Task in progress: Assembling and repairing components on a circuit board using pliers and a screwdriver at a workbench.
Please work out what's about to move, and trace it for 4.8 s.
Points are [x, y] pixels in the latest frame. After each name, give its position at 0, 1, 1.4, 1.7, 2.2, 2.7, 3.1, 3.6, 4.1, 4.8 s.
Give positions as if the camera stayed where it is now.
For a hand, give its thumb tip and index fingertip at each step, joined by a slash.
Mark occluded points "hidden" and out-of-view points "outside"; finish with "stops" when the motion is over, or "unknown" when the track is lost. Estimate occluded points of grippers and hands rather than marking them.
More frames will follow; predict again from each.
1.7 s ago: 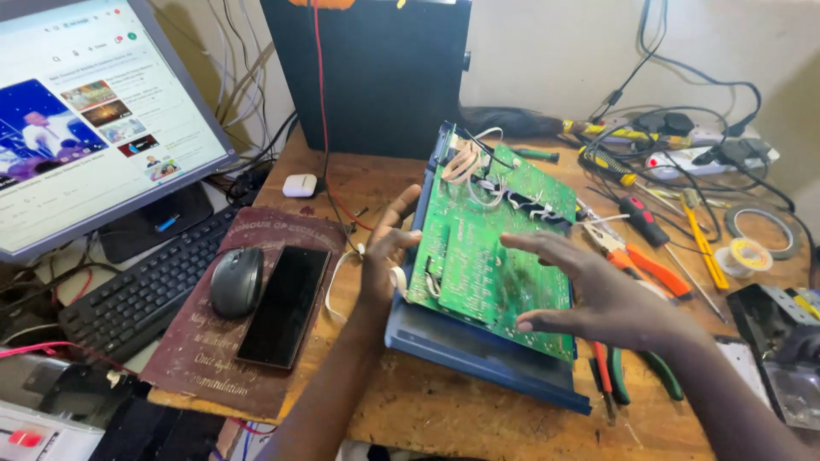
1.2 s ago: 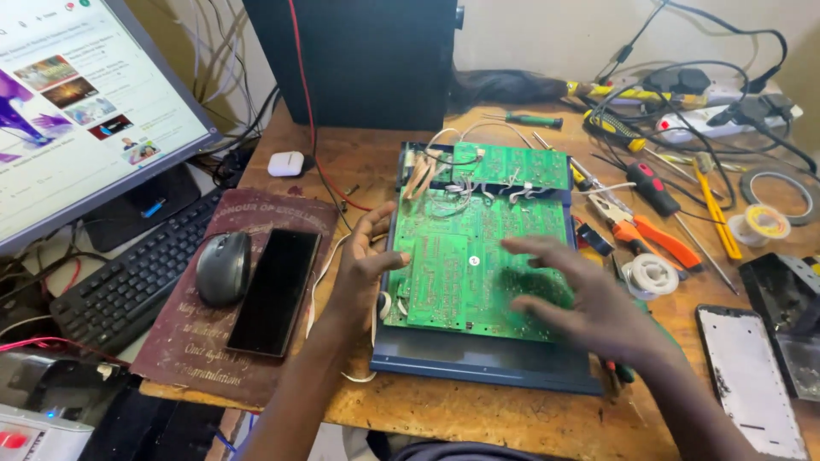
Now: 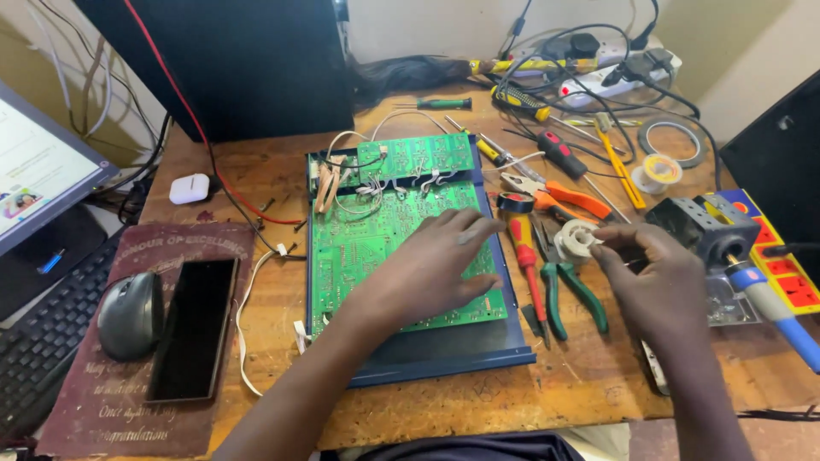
red and yellow screwdriver: [527, 262] [527, 262] [527, 262] [527, 262] [527, 262] [527, 262] [527, 262] [496, 247] [500, 220] [485, 223]
green-handled pliers: [564, 282] [631, 212] [590, 196] [585, 198] stops
left hand: [501, 281]/[506, 226] [483, 212]/[515, 194] [513, 196]/[517, 196] [530, 202]/[531, 188] [527, 197]/[524, 187] [524, 191]/[512, 191] [388, 243]/[384, 242] [357, 308]/[359, 308] [353, 329]/[351, 324] [370, 327]/[371, 328]
right hand: [596, 251]/[595, 239] [647, 237]/[655, 215] [614, 208]/[605, 196] [601, 210]/[600, 190] [595, 207]/[599, 188] [583, 214]/[579, 203] [507, 253]/[524, 228] [487, 243]/[506, 200] [510, 221]/[482, 187] [492, 228]/[468, 194]

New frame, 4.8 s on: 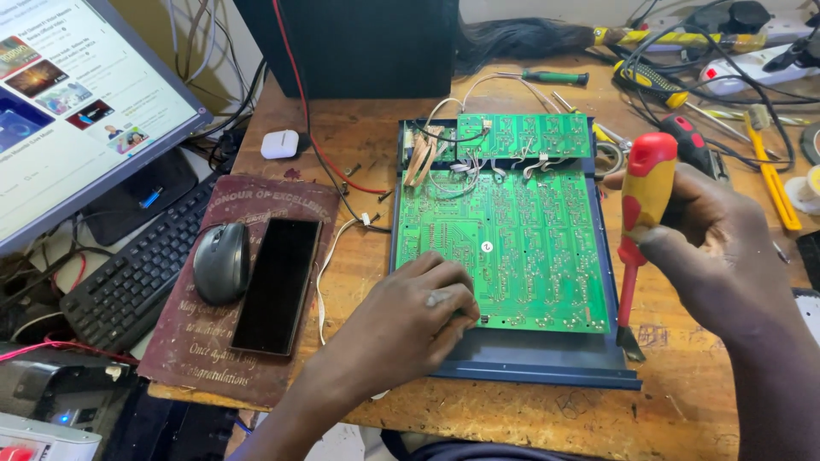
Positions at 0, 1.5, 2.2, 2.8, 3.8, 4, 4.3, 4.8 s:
red and yellow screwdriver: [638, 228] [548, 261] [503, 273] [503, 317] [525, 325] [526, 322] [496, 346] [504, 358]
left hand: [472, 321]/[472, 322] [470, 330]/[468, 317] [478, 318]/[487, 291] [481, 317]/[500, 319] [489, 336]/[504, 316] [501, 346]/[493, 316] [497, 341]/[489, 331] [500, 346]/[490, 328]
right hand: [642, 233]/[610, 188] [537, 286]/[537, 226] [466, 316]/[503, 262] [546, 338]/[507, 257] [498, 363]/[512, 299] [451, 327]/[537, 313] [503, 372]/[476, 327] [522, 374]/[468, 338]

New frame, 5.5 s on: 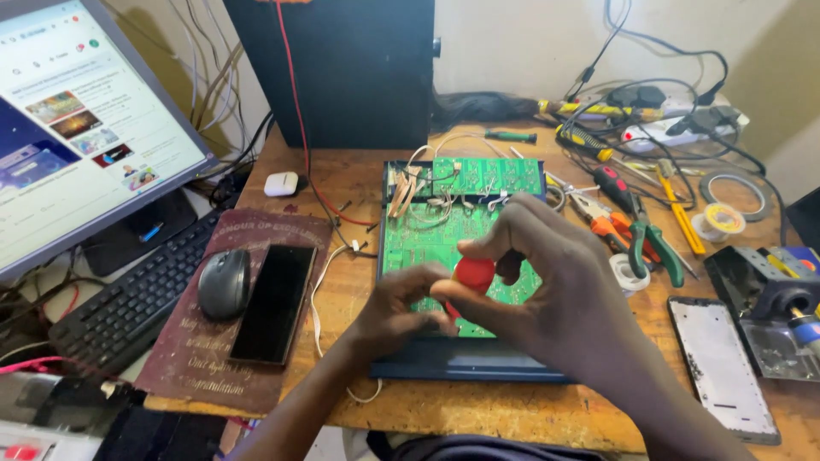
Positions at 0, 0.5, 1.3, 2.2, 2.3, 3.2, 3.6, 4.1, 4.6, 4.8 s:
green circuit board in blue chassis: [455, 254] [455, 254] [455, 254] [477, 265] [478, 265] [491, 245] stops
red and yellow screwdriver: [470, 279] [473, 291] [479, 275] [563, 298] [564, 297] [575, 279] [577, 280] [576, 280] [578, 280] [584, 280]
left hand: [454, 324]/[457, 295] [462, 321]/[460, 312] [449, 305]/[456, 294] [433, 353]/[436, 238] [435, 348]/[431, 234] [470, 308]/[474, 298] [466, 311]/[484, 286] [459, 310]/[469, 294] [474, 301]/[471, 293] [427, 265]/[423, 217]
right hand: [437, 286]/[480, 269] [465, 307]/[436, 277] [439, 291]/[460, 265] [533, 308]/[543, 278] [532, 309]/[542, 279] [544, 282]/[557, 261] [545, 283]/[557, 260] [549, 283]/[561, 263] [551, 283]/[560, 262] [558, 282]/[566, 260]

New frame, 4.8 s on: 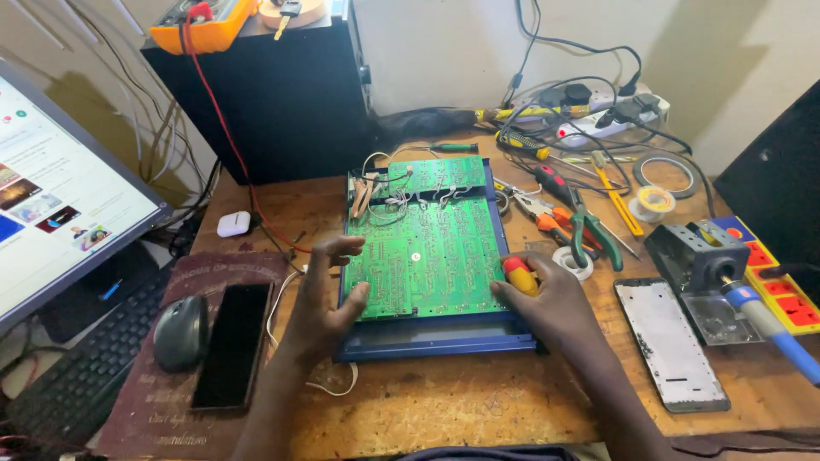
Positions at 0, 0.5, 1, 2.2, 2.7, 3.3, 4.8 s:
red and yellow screwdriver: [521, 278] [527, 275] [523, 274] [528, 273] [530, 274] [531, 275] [548, 324]
left hand: [366, 286]/[356, 240] [356, 301]/[355, 281] [358, 303]/[359, 282] [399, 313]/[393, 308] [397, 316]/[396, 313] [393, 314]/[389, 311] [450, 201]/[448, 183]
right hand: [496, 284]/[504, 261] [491, 292]/[498, 265] [489, 292]/[499, 264] [505, 279]/[515, 248] [507, 280]/[514, 251] [505, 280]/[511, 252] [554, 209]/[575, 194]

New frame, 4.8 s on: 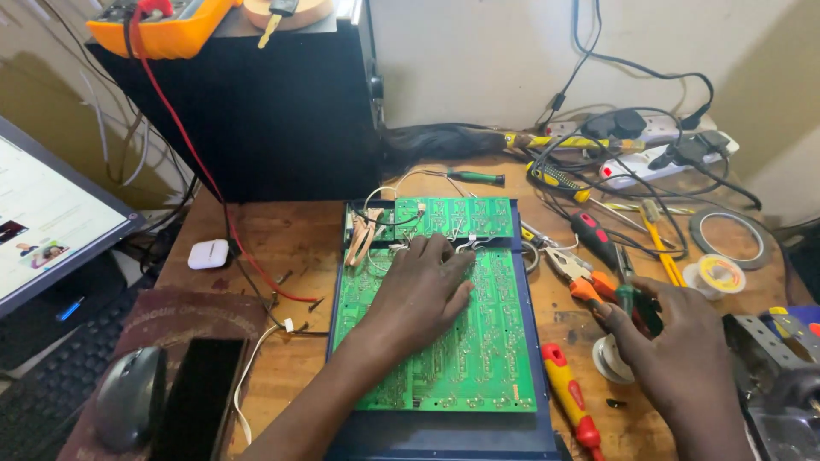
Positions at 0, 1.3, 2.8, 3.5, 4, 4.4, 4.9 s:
green-handled pliers: [632, 297] [629, 308] [633, 313] stops
left hand: [471, 285]/[469, 255] [468, 281]/[466, 297] [535, 362]/[546, 337] [480, 361]/[482, 326] [521, 396]/[529, 363] [573, 443]/[584, 407] [502, 405]/[518, 379]
right hand: [603, 307]/[627, 284] [610, 313]/[632, 295] [565, 356]/[568, 366] [688, 332]/[686, 310] outside/[718, 444] outside [604, 432]/[612, 422]

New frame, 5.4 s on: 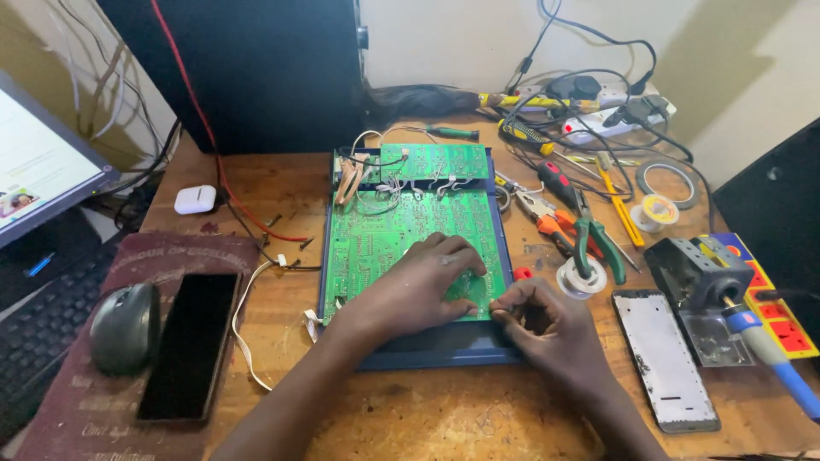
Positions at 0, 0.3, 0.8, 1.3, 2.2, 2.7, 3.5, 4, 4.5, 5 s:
red and yellow screwdriver: [523, 275] [523, 275] [523, 275] [544, 328] [592, 269] [558, 268] [580, 272] [582, 288] [610, 290] [529, 243]
left hand: [471, 309]/[481, 275] [471, 309]/[485, 275] [495, 319]/[496, 319] [497, 321]/[494, 314] [491, 317]/[494, 314] [517, 320]/[520, 300] [535, 320]/[520, 300] [529, 307]/[540, 296] [532, 312]/[533, 310] [523, 292]/[525, 287]
right hand: [496, 315]/[501, 311] [499, 320]/[496, 315] [573, 278]/[580, 274] [535, 327]/[555, 290] [562, 278]/[575, 252] [527, 289]/[547, 259] [520, 284]/[603, 259] [601, 277]/[569, 263] [559, 303]/[598, 272] [642, 361]/[647, 356]

